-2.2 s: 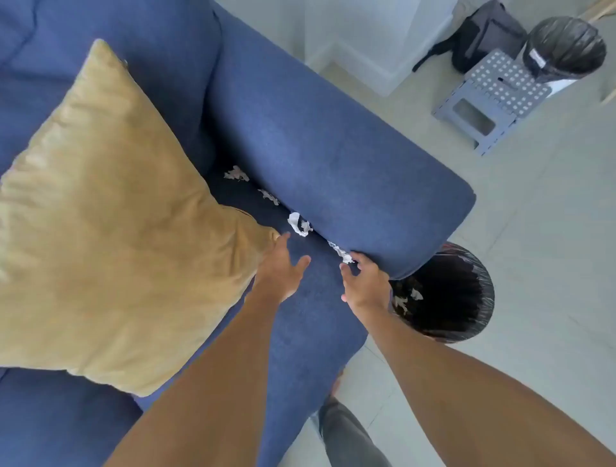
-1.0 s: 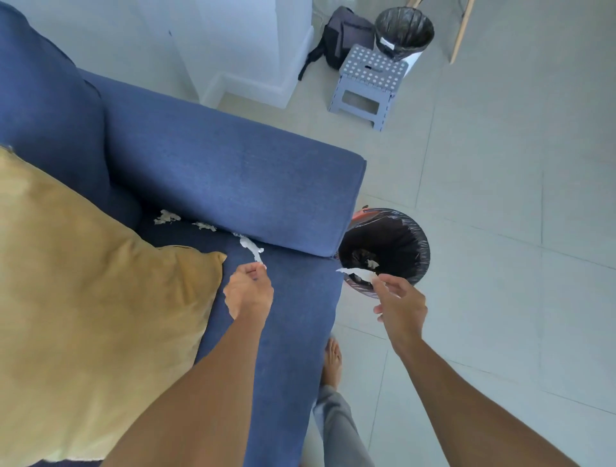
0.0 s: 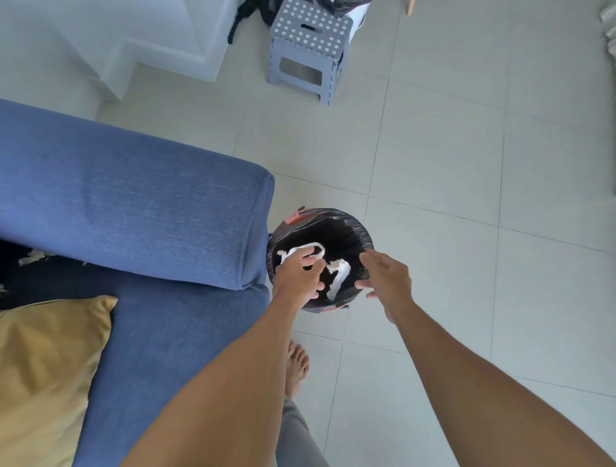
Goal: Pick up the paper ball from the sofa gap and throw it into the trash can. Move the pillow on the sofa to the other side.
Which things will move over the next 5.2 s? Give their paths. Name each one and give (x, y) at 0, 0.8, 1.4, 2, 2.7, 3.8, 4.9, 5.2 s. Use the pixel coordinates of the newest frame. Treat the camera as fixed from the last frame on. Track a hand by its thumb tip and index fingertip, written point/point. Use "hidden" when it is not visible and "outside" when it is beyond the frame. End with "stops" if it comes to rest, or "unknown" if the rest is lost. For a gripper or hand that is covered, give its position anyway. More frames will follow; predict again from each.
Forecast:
yellow pillow: (38, 385) (38, 385) (38, 385) (38, 385) (38, 385) (38, 385) (38, 385) (41, 336)
crumpled white paper scrap: (33, 257) (33, 257) (33, 257) (47, 251) (156, 319) hidden hidden hidden
small white paper scrap: (88, 261) (88, 261) (88, 261) (81, 259) (187, 322) hidden hidden hidden
left hand: (322, 258)/(315, 246) (45, 375)/(50, 348) (21, 273)/(1, 269) (33, 260)/(41, 254) (149, 329)/(152, 325) (256, 290)/(259, 285) outside outside
right hand: (364, 255)/(366, 249) (124, 351)/(115, 354) (75, 278)/(95, 264) (91, 263)/(93, 266) (192, 330)/(200, 327) (333, 264)/(336, 252) outside outside

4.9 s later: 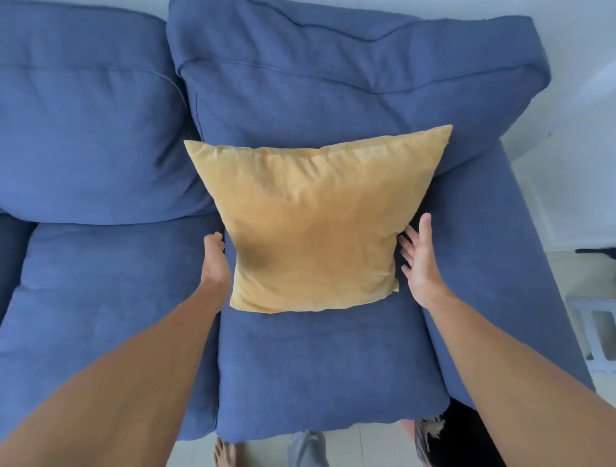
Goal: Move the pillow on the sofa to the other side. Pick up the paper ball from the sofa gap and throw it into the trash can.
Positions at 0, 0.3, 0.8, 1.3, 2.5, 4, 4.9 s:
yellow pillow: (316, 223) (320, 224) (311, 226) (182, 269) (111, 283) stops
crumpled white paper scrap: (365, 213) (365, 213) (365, 213) (365, 213) (365, 213) (367, 225) outside
crumpled white paper scrap: hidden hidden hidden (306, 220) (306, 220) (346, 222) (511, 448)
left hand: (220, 235)/(231, 231) (236, 214)/(243, 229) (183, 201)/(214, 225) outside/(13, 270) (89, 204)/(102, 216) (347, 223)/(341, 227) (515, 458)/(502, 444)
right hand: (425, 215)/(399, 220) (420, 203)/(391, 209) (420, 197)/(375, 207) (218, 234)/(197, 259) (264, 260)/(263, 257) (366, 231)/(370, 231) outside

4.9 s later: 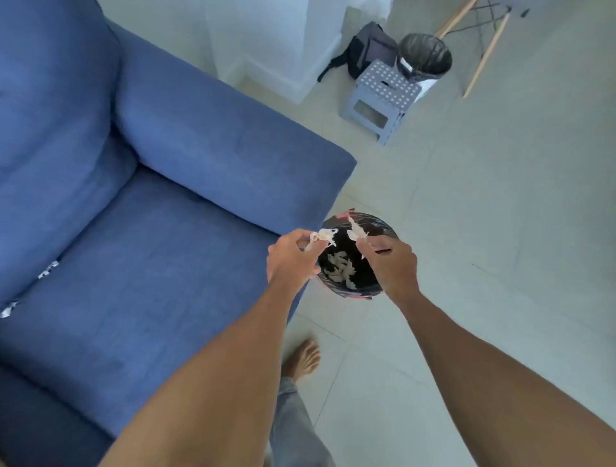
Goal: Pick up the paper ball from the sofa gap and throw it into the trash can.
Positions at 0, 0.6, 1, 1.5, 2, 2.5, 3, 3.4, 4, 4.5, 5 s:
crumpled white paper scrap: (356, 230) (369, 235) hidden hidden hidden hidden hidden hidden hidden hidden hidden
crumpled white paper scrap: (325, 236) (361, 235) hidden hidden hidden hidden hidden hidden hidden hidden hidden
crumpled white paper scrap: (48, 270) (48, 270) (48, 270) (48, 270) (48, 270) (44, 275) (83, 277) (255, 249) (382, 247) hidden hidden
crumpled white paper scrap: (8, 310) (8, 310) (8, 310) (8, 310) (8, 310) (10, 309) (40, 301) (222, 250) (366, 245) hidden hidden
left hand: (327, 239)/(320, 240) (356, 246)/(346, 231) (299, 245)/(297, 247) (25, 320)/(11, 324) (1, 312)/outside outside/(9, 315) (42, 304)/(44, 313) (223, 259)/(221, 261) (365, 250)/(358, 246) (300, 266)/(304, 266) outside
right hand: (359, 241)/(361, 245) (385, 248)/(390, 243) (338, 231)/(337, 222) (104, 280)/(112, 259) (40, 278)/(58, 259) (39, 272)/(49, 274) (98, 276)/(97, 281) (271, 251)/(273, 254) (397, 252)/(398, 245) (368, 247)/(362, 242) (130, 340)/(132, 333)

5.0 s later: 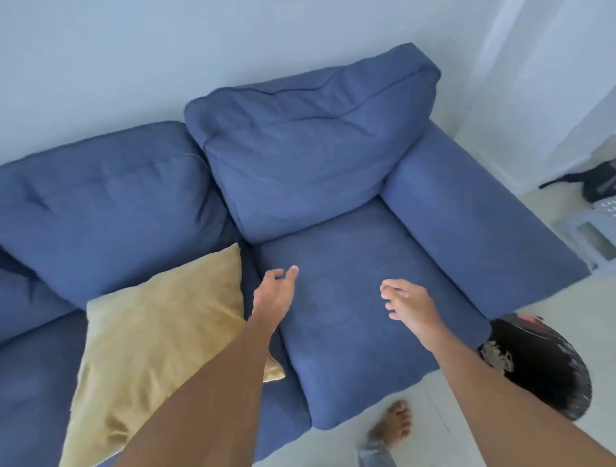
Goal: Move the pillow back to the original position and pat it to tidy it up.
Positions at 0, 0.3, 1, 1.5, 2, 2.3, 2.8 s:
yellow pillow: (159, 347) (159, 347) (205, 344) (231, 311) (328, 237) (330, 234) (327, 238)
left hand: (292, 265)/(283, 270) (146, 299)/(141, 306) (72, 339)/(107, 360) (101, 314)/(123, 326) (265, 246)/(263, 238) (293, 238)/(285, 229) (283, 234)/(270, 236)
right hand: (384, 292)/(381, 289) (268, 287)/(284, 285) (212, 280)/(212, 298) (241, 265)/(249, 267) (383, 209)/(374, 198) (394, 209)/(384, 197) (392, 206)/(390, 199)

